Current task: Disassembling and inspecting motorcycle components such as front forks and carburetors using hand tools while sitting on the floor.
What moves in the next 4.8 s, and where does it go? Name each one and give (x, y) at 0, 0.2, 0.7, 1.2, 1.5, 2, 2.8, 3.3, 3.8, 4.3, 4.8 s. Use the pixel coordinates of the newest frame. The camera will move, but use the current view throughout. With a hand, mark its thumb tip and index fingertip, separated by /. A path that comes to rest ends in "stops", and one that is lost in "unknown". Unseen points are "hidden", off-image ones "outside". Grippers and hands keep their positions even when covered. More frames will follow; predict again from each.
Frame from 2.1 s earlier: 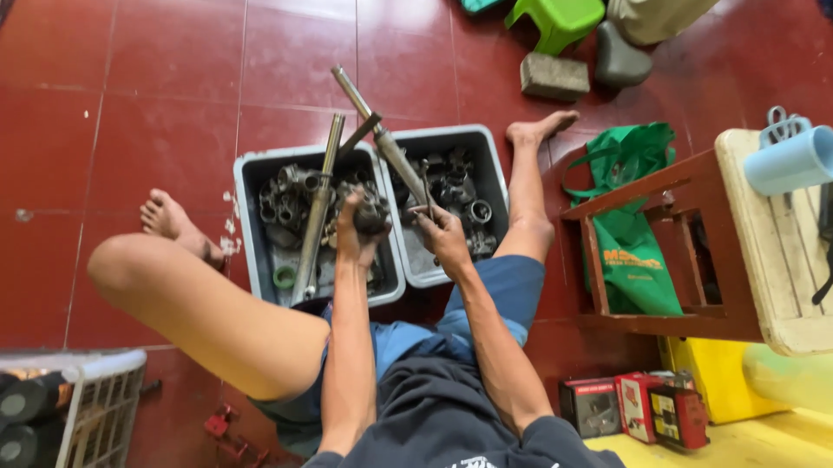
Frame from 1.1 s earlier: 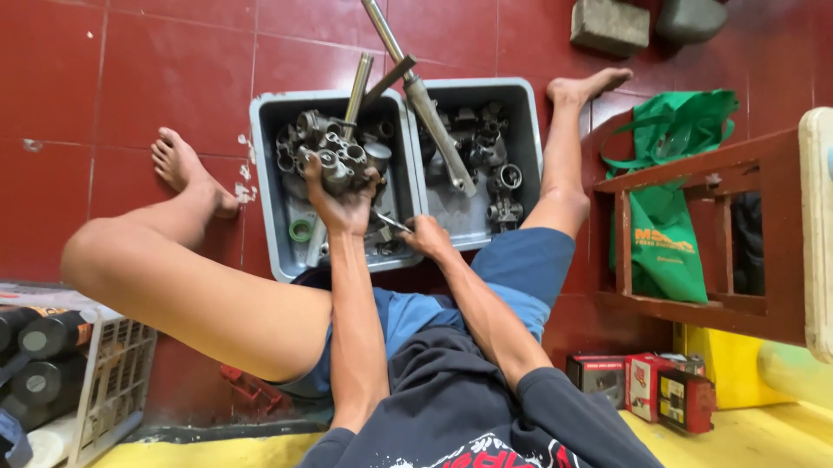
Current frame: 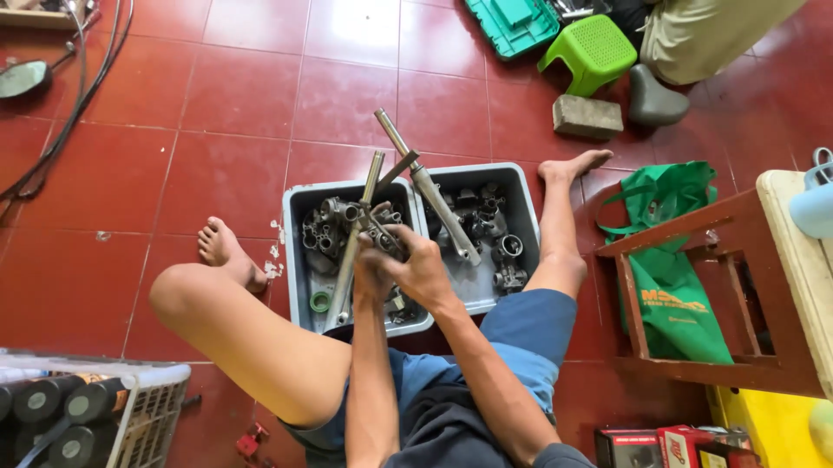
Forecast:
grey metal carburetor body: (381, 239) (387, 232) (369, 229) (360, 237) (339, 234) (332, 233) (338, 235) (333, 238) (330, 237) (337, 236) (384, 247)
paintbrush with orange-tipped handle: hidden hidden hidden hidden hidden hidden (382, 285) (382, 285) (387, 273) (391, 262) (148, 283)
thin metal hand tool: (385, 234) (399, 222) (435, 193) (458, 198) (411, 270) hidden hidden hidden hidden hidden hidden
yellow carburetor float: hidden hidden (397, 235) (417, 237) (398, 298) hidden hidden hidden hidden hidden hidden
left hand: (365, 232)/(385, 212) (359, 224)/(391, 219) (334, 232)/(374, 200) (318, 240)/(354, 205) (293, 238)/(318, 215) (286, 234)/(313, 222) (295, 234)/(315, 226) (286, 229)/(313, 221) (296, 223)/(310, 221) (297, 219)/(322, 217) (357, 226)/(383, 209)
right hand: (367, 244)/(375, 228) (376, 243)/(383, 225) (421, 219)/(416, 213) (441, 218)/(432, 220) (401, 276)/(412, 285) (402, 308)/(407, 302) (454, 274)/(462, 268) (449, 285)/(448, 275) (403, 285)/(397, 273) (407, 269)/(407, 266) (388, 252)/(389, 242)

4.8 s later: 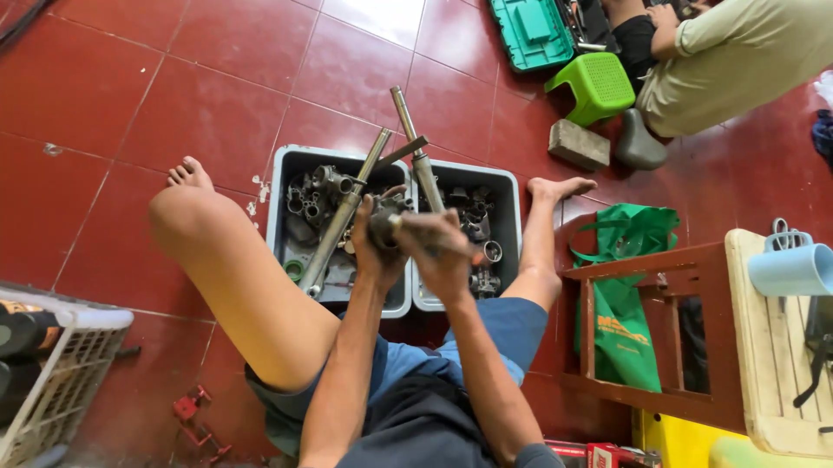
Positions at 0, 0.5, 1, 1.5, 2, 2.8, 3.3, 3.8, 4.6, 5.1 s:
grey metal carburetor body: (385, 229) (393, 238) (399, 239) (398, 237) (381, 231) (388, 230) (395, 239) (384, 233) (366, 214) (382, 222)
paintbrush with orange-tipped handle: (432, 235) (338, 303) hidden hidden (472, 212) hidden hidden (493, 246) (493, 259) (585, 266)
left hand: (363, 201)/(392, 190) (378, 218)/(391, 206) (384, 215)/(397, 205) (386, 217)/(396, 204) (362, 205)/(380, 192) (379, 207)/(391, 195) (393, 216)/(401, 204) (370, 204)/(391, 195) (338, 197)/(362, 175) (342, 204)/(377, 203)
right hand: (394, 235)/(399, 225) (388, 250)/(390, 245) (424, 237)/(416, 238) (417, 227)/(413, 251) (461, 209)/(450, 214) (412, 226)/(403, 237) (419, 216)/(413, 240) (480, 230)/(459, 242) (462, 251)/(446, 264) (438, 243)/(432, 252)

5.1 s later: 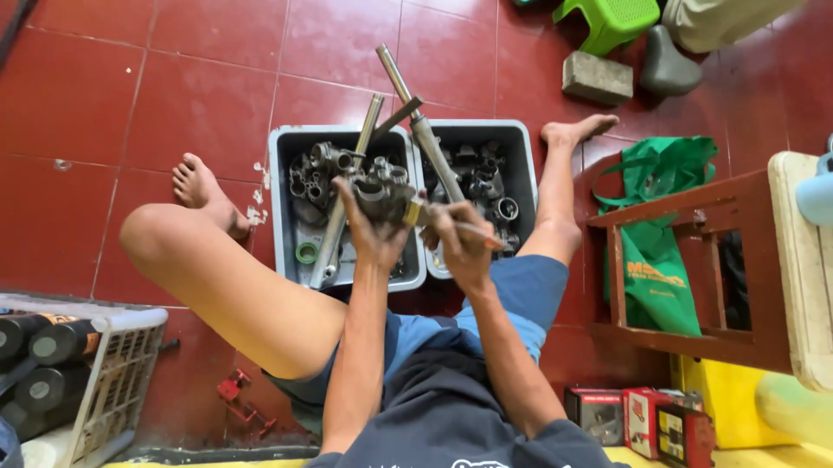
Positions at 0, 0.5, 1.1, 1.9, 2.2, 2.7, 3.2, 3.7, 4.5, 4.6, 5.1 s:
grey metal carburetor body: (381, 196) (387, 189) (386, 194) (393, 194) (412, 197) (405, 203) (415, 203) (422, 211) (433, 217) (431, 217) (400, 216)
paintbrush with orange-tipped handle: (446, 222) (443, 203) (451, 216) (477, 197) (463, 185) (446, 201) (457, 166) (476, 145) (489, 210) (495, 206) (474, 220)
left hand: (338, 182)/(375, 176) (353, 179)/(380, 179) (353, 183)/(379, 190) (431, 194)/(375, 172) (434, 215)/(398, 169) (416, 208)/(388, 174) (424, 215)/(399, 180) (439, 218)/(411, 184) (465, 242)/(411, 182) (464, 246)/(415, 193) (371, 189)/(402, 182)
right hand: (437, 211)/(433, 221) (444, 193)/(437, 203) (447, 205)/(440, 216) (474, 180)/(475, 190) (430, 189)/(440, 193) (425, 205)/(433, 210) (443, 166)/(476, 137) (468, 132)/(485, 120) (468, 210)/(467, 209) (479, 202)/(478, 206) (458, 214)/(461, 212)

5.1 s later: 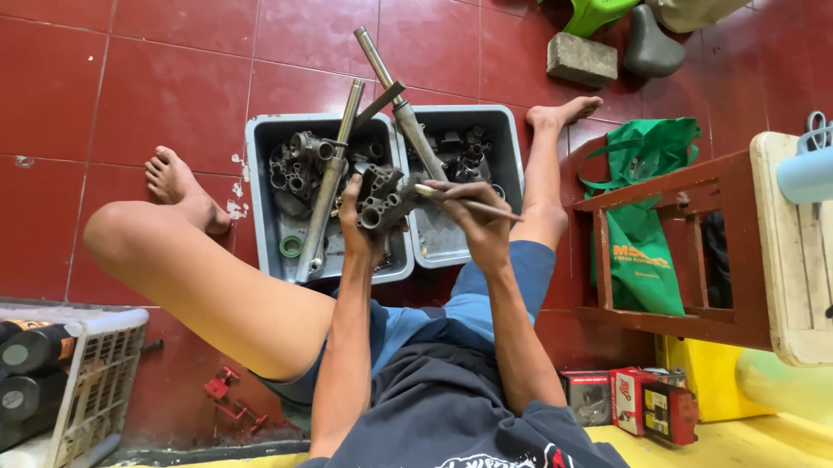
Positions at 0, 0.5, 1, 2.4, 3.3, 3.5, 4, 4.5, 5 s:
grey metal carburetor body: (383, 200) (393, 203) (378, 194) (367, 186) (381, 184) (371, 181) (382, 179) (391, 181) (390, 181)
paintbrush with orange-tipped handle: (458, 200) (460, 198) (452, 207) (431, 208) (448, 196) (442, 206) (475, 191) (446, 202) (458, 190)
left hand: (351, 172)/(384, 165) (365, 168)/(390, 180) (330, 165)/(378, 161) (330, 171)/(350, 166) (360, 176)/(354, 175) (327, 182)/(348, 172) (349, 177)/(356, 166) (363, 178)/(364, 167) (365, 176)/(385, 166)
right hand: (442, 195)/(444, 193) (461, 191)/(452, 178) (452, 191)/(443, 181) (424, 207)/(401, 205) (460, 170)/(429, 181) (443, 175)/(420, 189) (493, 175)/(460, 183) (436, 175)/(415, 195) (433, 181)/(446, 176)

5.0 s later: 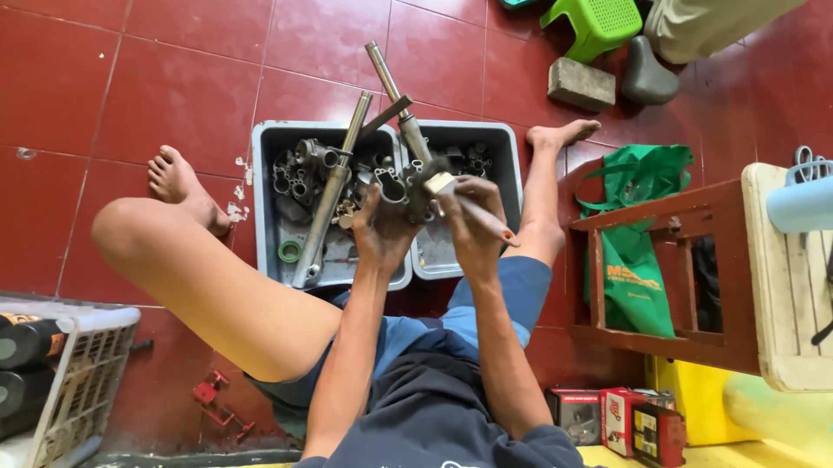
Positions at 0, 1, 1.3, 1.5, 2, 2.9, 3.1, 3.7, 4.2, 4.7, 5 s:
grey metal carburetor body: (397, 195) (397, 198) (399, 203) (398, 207) (389, 196) (403, 204) (403, 208) (416, 206) (413, 214) (416, 219) (402, 213)
paintbrush with orange-tipped handle: (466, 207) (440, 221) (468, 216) (445, 219) (425, 216) (460, 194) (451, 198) (454, 163) (480, 188) (474, 215) (468, 211)
left hand: (373, 189)/(393, 180) (377, 176)/(393, 181) (385, 184)/(388, 188) (383, 183)/(378, 184) (390, 187)/(373, 184) (419, 217)/(395, 183) (424, 226)/(398, 187) (438, 223)/(407, 189) (408, 212)/(392, 180) (390, 199)/(408, 197) (369, 192)/(389, 192)
right hand: (442, 197)/(455, 193) (426, 216)/(427, 215) (448, 201)/(442, 206) (428, 208)/(428, 219) (414, 214)/(417, 216) (441, 189)/(445, 192) (431, 193)/(439, 195) (431, 164)/(438, 168) (465, 179)/(467, 180) (459, 198)/(455, 209) (444, 203)/(441, 207)

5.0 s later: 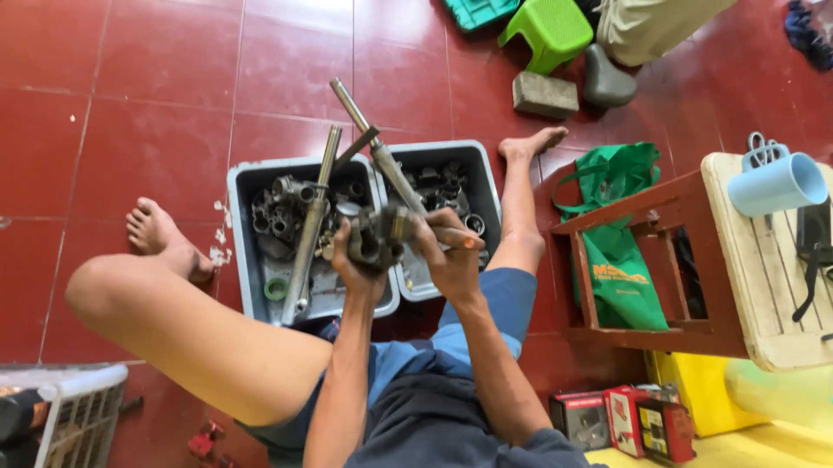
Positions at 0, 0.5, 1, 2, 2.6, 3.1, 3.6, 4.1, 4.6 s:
grey metal carburetor body: (374, 241) (363, 242) (329, 240) (345, 218) (342, 210) (364, 221) (356, 226) (341, 228) (351, 232)
paintbrush with orange-tipped handle: (433, 233) (425, 245) (389, 301) (403, 237) (412, 212) (423, 250) (413, 280) (424, 276) (375, 296)
left hand: (339, 225)/(358, 222) (327, 224)/(370, 203) (290, 231)/(337, 205) (312, 223)/(336, 210) (311, 213)/(338, 213) (352, 224)/(339, 217) (350, 241)/(349, 205) (297, 228)/(341, 203) (309, 222)/(337, 209)
right hand: (409, 227)/(407, 232) (419, 238)/(413, 239) (383, 310)/(378, 307) (394, 244)/(383, 228) (400, 227)/(391, 211) (422, 239)/(408, 238) (411, 266)/(398, 254) (414, 267)/(401, 256) (365, 290)/(363, 275)

